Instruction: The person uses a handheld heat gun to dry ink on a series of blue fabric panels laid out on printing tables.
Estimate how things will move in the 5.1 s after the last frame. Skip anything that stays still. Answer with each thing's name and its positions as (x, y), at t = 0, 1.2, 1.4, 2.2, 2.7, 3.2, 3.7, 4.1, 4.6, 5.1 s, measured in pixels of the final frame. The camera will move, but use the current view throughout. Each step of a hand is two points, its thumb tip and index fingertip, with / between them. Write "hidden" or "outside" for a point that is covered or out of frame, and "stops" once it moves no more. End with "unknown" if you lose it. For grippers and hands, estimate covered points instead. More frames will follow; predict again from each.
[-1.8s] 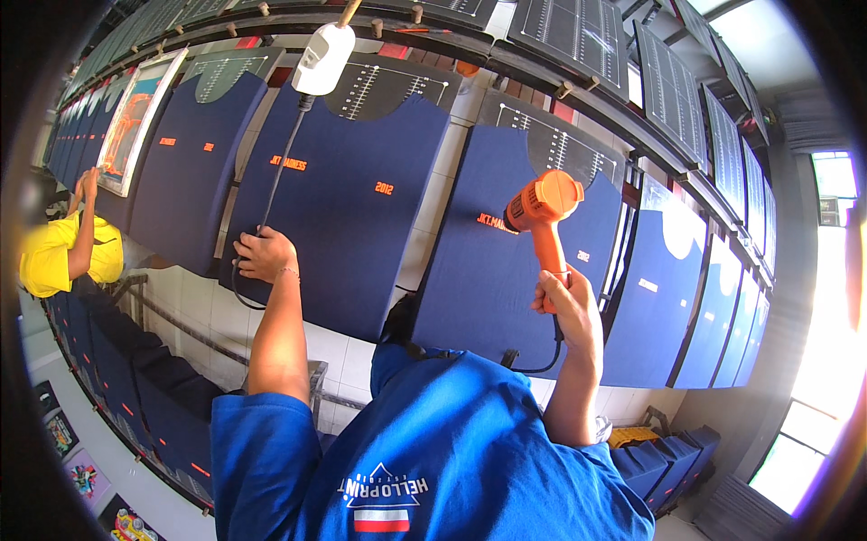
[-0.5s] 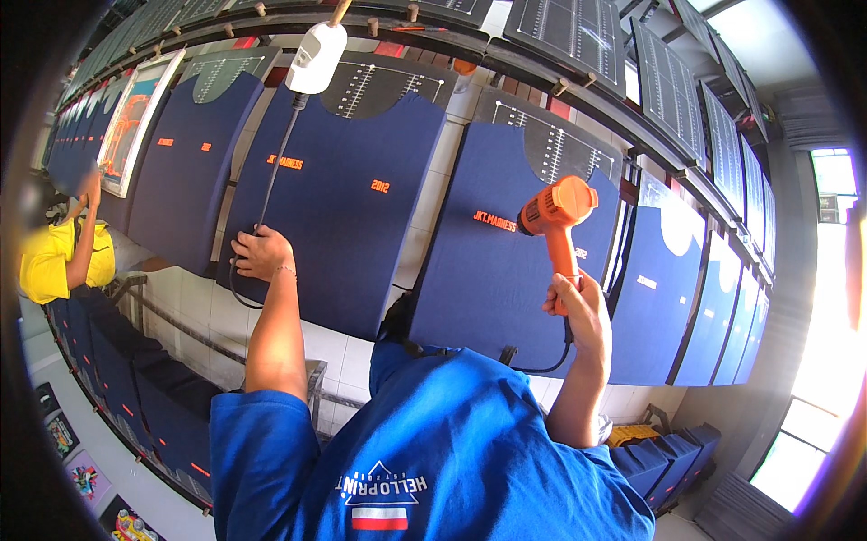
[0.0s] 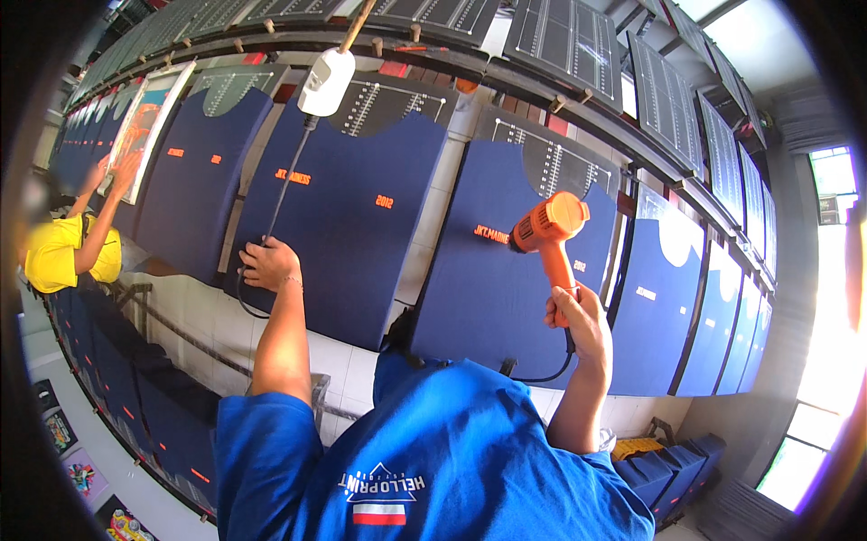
orange heat gun: (550, 230) (244, 199) (238, 151) (254, 140) (249, 142) (250, 139) (257, 144) (260, 145) (267, 146) (273, 147)
black power cord with white socket: (286, 183) (127, 188) (159, 193) (174, 189) (170, 195) (173, 204) (164, 201) (169, 210) stops
left hand: (263, 238)/(247, 246) (125, 240)/(125, 245) (150, 241)/(154, 249) stops
right hand: (553, 288)/(550, 293) (238, 260)/(257, 260) (226, 211)/(248, 215) (245, 184)/(258, 197) (241, 186)/(252, 200) (236, 189)/(248, 200) (242, 192)/(255, 202) (245, 193)/(257, 204) (251, 195)/(264, 207) (255, 197)/(267, 208)

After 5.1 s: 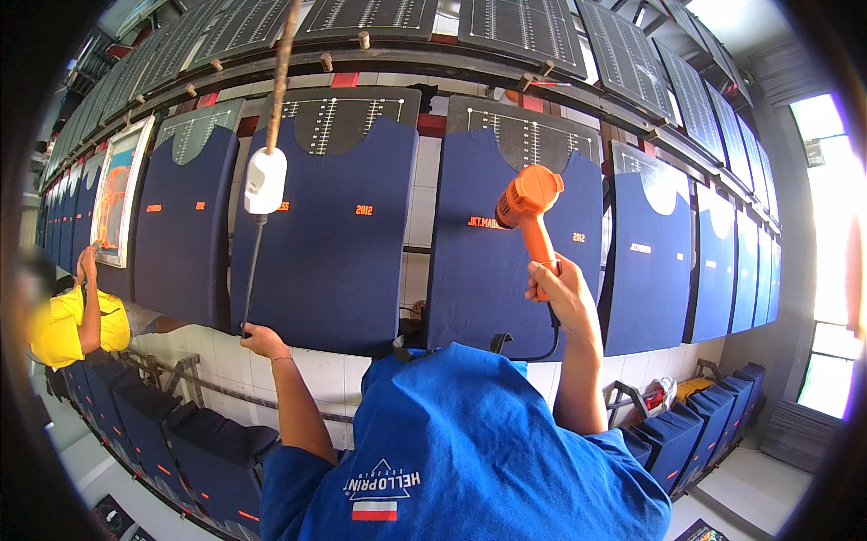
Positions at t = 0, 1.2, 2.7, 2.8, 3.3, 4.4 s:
orange heat gun: (530, 206) (541, 210) (391, 227) (373, 227) (228, 190) (225, 186)
black power cord with white socket: (252, 272) (246, 270) (132, 272) (130, 267) (179, 219) (189, 238)
left hand: (241, 324)/(246, 335) (241, 325)/(246, 335) (151, 299)/(158, 306) (151, 298)/(158, 305) (153, 282)/(150, 294) (154, 281)/(151, 294)
right hand: (533, 262)/(532, 268) (545, 264)/(544, 271) (401, 291)/(393, 281) (383, 292)/(377, 282) (228, 238)/(243, 246) (226, 233)/(239, 241)

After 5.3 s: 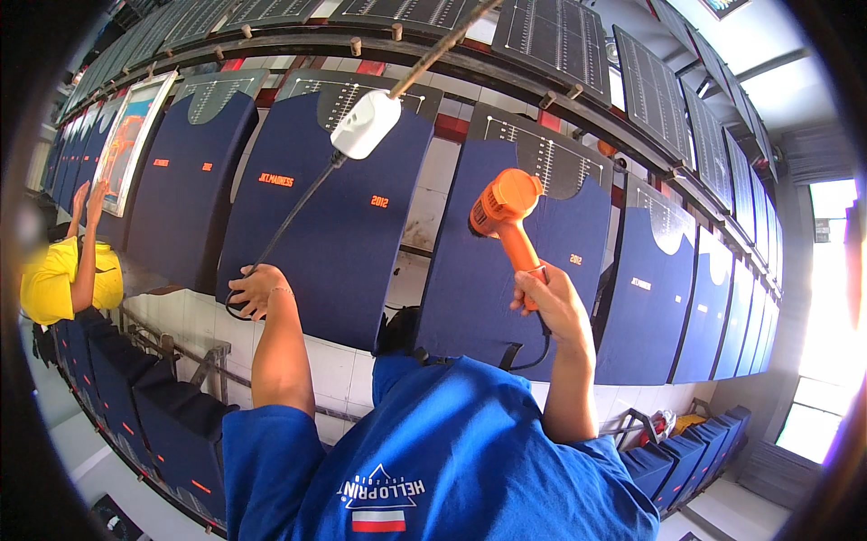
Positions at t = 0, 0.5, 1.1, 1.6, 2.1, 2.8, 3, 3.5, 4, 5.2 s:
orange heat gun: (507, 211) (516, 213) (523, 216) (533, 217) (540, 220) (545, 223) (546, 225) (553, 229) (512, 211) (224, 146)
black power cord with white socket: (293, 212) (298, 220) (293, 216) (289, 211) (294, 215) (294, 218) (292, 213) (296, 217) (292, 213) (152, 241)
left hand: (244, 272)/(231, 288) (243, 272)/(231, 287) (243, 272)/(231, 287) (244, 271)/(231, 287) (244, 272)/(230, 287) (244, 272)/(231, 287) (243, 272)/(231, 287) (243, 273)/(232, 287) (239, 273)/(229, 286) (141, 274)/(156, 277)
right hand: (517, 271)/(516, 277) (526, 271)/(524, 276) (531, 273)/(529, 280) (539, 275)/(536, 282) (542, 277)/(540, 284) (550, 280)/(547, 285) (551, 281)/(547, 287) (557, 282)/(551, 291) (521, 271)/(515, 274) (214, 199)/(229, 208)

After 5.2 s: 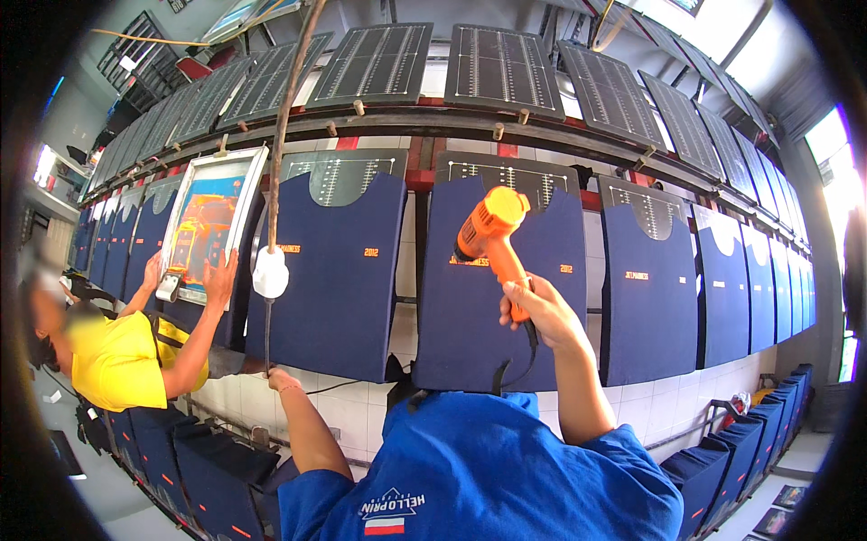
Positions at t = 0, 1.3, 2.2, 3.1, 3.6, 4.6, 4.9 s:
orange heat gun: (493, 233) (464, 232) (475, 232) (478, 234) (485, 237) (502, 239) (510, 240)
black power cord with white socket: (267, 334) (312, 314) (310, 318) (308, 314) (307, 311) (304, 308) (306, 303)
left hand: (260, 370)/(277, 372) (268, 356)/(280, 361) (267, 355)/(281, 361) stops
right hand: (506, 283)/(502, 290) (476, 279)/(480, 286) (485, 282)/(489, 289) (489, 284)/(491, 291) (498, 284)/(500, 292) (512, 288)/(514, 294) (519, 287)/(521, 294)

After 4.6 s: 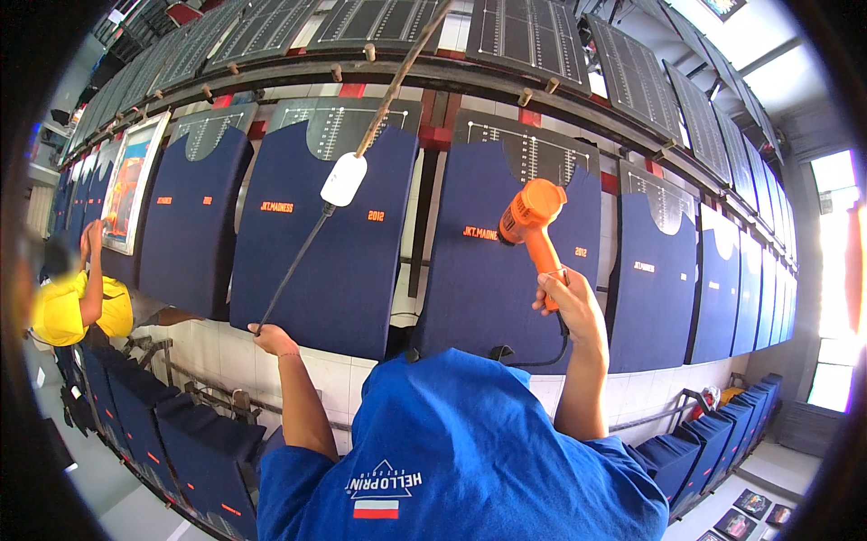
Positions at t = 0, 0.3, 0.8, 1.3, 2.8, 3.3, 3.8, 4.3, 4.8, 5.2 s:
orange heat gun: (532, 219) (541, 222) (525, 225) (374, 229) (239, 175) (235, 180) (240, 176) (245, 177) (250, 179) (254, 178)
black power cord with white socket: (290, 270) (292, 265) (276, 277) (171, 231) (200, 248) (201, 238) stops
left hand: (249, 324)/(263, 330) (248, 318)/(263, 328) (230, 325)/(242, 338) (162, 286)/(174, 302) (161, 278)/(164, 294) stops
right hand: (539, 275)/(538, 280) (547, 275)/(545, 281) (527, 282)/(527, 288) (381, 289)/(385, 292) (239, 221)/(251, 226) (237, 224)/(248, 228) (240, 222)/(251, 227) (245, 226)/(255, 231) (251, 225)/(262, 231) (252, 226)/(265, 230)

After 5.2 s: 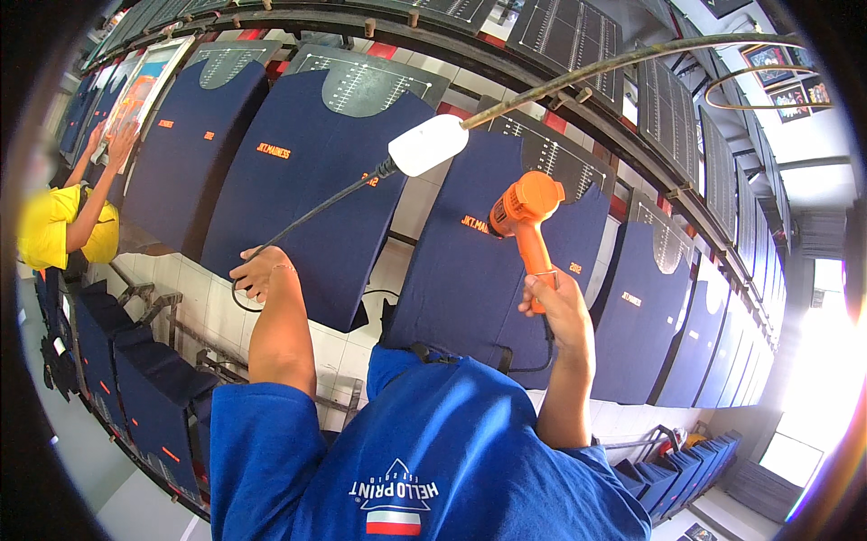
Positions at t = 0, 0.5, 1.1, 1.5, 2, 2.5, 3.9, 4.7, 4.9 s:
orange heat gun: (527, 214) (533, 218) (538, 222) (542, 227) (520, 216) (380, 233) (237, 115) stops
black power cord with white socket: (313, 212) (312, 212) (311, 211) (315, 214) (315, 206) (270, 207) (207, 185) (211, 192) (211, 191)
left hand: (245, 258)/(239, 277) (244, 258)/(237, 279) (244, 258)/(238, 278) (244, 257)/(237, 278) (246, 255)/(236, 275) (193, 243)/(194, 250) (149, 227)/(163, 231) stops
right hand: (529, 274)/(527, 277) (538, 278)/(535, 282) (544, 281)/(540, 287) (547, 288)/(543, 294) (521, 277)/(515, 281) (387, 306)/(387, 293) (225, 159)/(237, 168) stops

